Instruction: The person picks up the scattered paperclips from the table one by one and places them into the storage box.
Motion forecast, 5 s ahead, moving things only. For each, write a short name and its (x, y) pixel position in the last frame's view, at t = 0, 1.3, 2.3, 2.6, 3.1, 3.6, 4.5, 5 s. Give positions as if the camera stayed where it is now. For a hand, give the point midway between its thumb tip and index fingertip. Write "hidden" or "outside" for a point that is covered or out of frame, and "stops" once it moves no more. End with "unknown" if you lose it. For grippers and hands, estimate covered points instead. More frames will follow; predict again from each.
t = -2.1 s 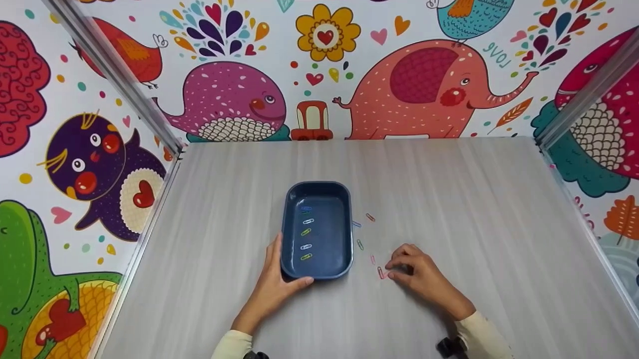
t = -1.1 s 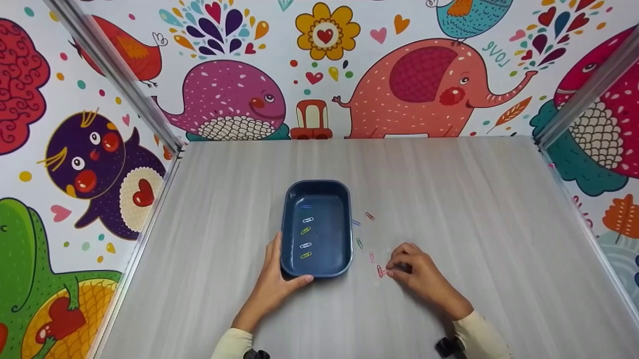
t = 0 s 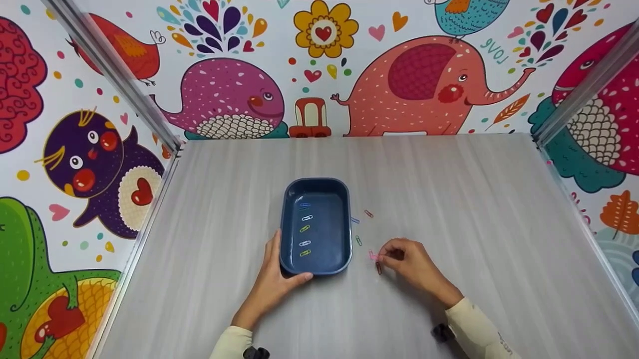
bright pink paperclip: (374, 257) (333, 236) (310, 237) (308, 238) (303, 238) (299, 228) (306, 233) (308, 232)
right hand: (378, 264) (338, 242) (314, 241) (312, 242) (309, 240) (306, 232) (313, 234) (313, 232)

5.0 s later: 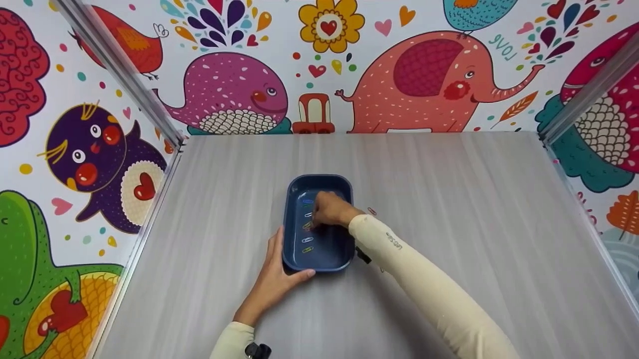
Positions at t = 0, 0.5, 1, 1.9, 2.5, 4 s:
right hand: (316, 229) (331, 223) (375, 237) (383, 258) (380, 265) (385, 270)

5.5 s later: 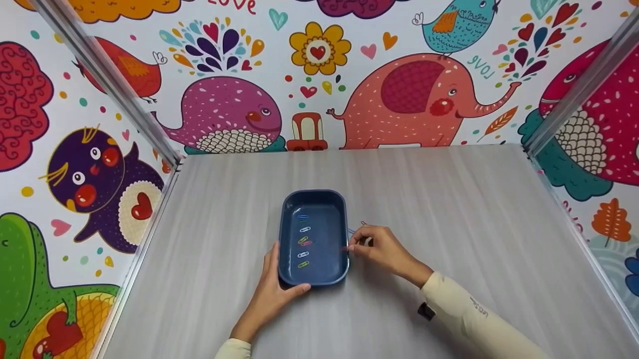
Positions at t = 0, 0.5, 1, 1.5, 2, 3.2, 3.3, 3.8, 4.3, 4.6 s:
red paperclip: (344, 248) (332, 243) (322, 243) (319, 251) stops
right hand: (350, 253) (335, 248) (325, 246) (319, 253) (320, 254) (331, 223) (336, 223) (363, 231) (372, 242) (373, 237)

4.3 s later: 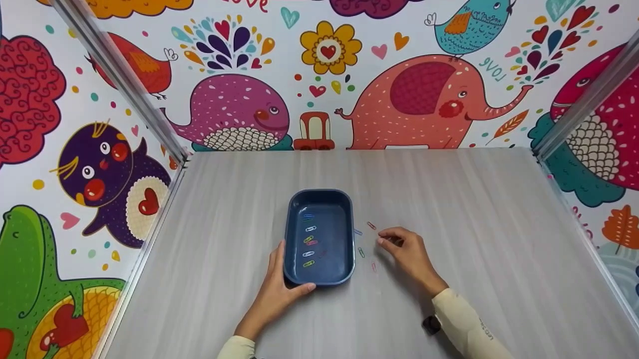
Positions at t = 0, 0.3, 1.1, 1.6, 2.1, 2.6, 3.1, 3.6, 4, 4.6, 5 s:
red paperclip: (371, 225) (371, 225) (371, 225) (371, 224) (371, 224) (358, 222) (336, 228) (324, 233) (318, 228) (318, 227) (324, 227)
right hand: (378, 243) (379, 238) (372, 227) (373, 230) (374, 230) (360, 226) (339, 233) (326, 235) (322, 228) stops

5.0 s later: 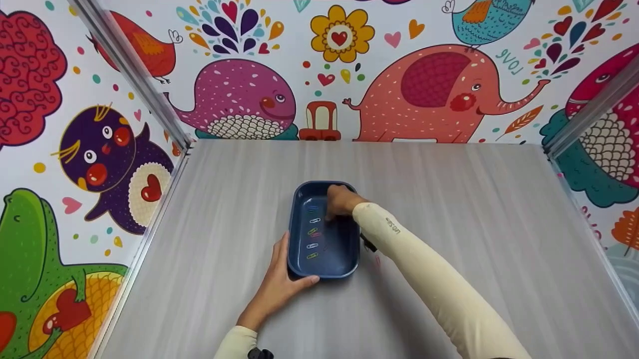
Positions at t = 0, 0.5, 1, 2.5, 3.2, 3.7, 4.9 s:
blue paperclip: (363, 225) (363, 225) (363, 225) (363, 225) (363, 226) (363, 225) (343, 228)
right hand: (329, 221) (317, 211) (333, 209) (365, 232) (366, 234) (367, 231) (348, 234)

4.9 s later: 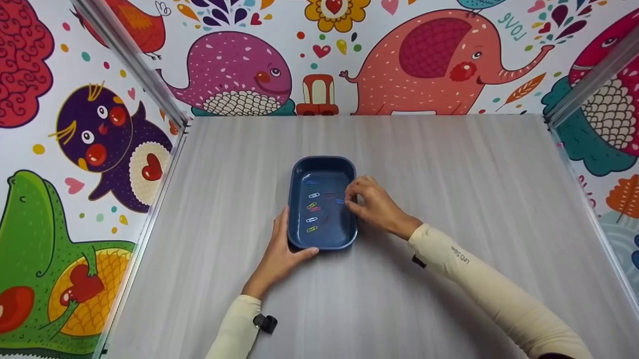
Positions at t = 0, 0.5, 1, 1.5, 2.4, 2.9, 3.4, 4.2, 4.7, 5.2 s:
blue paperclip: (340, 201) (329, 214) (325, 220) (324, 223) stops
right hand: (346, 208) (333, 219) (332, 220) (326, 226) (357, 199) (369, 203) (372, 208) (367, 224) stops

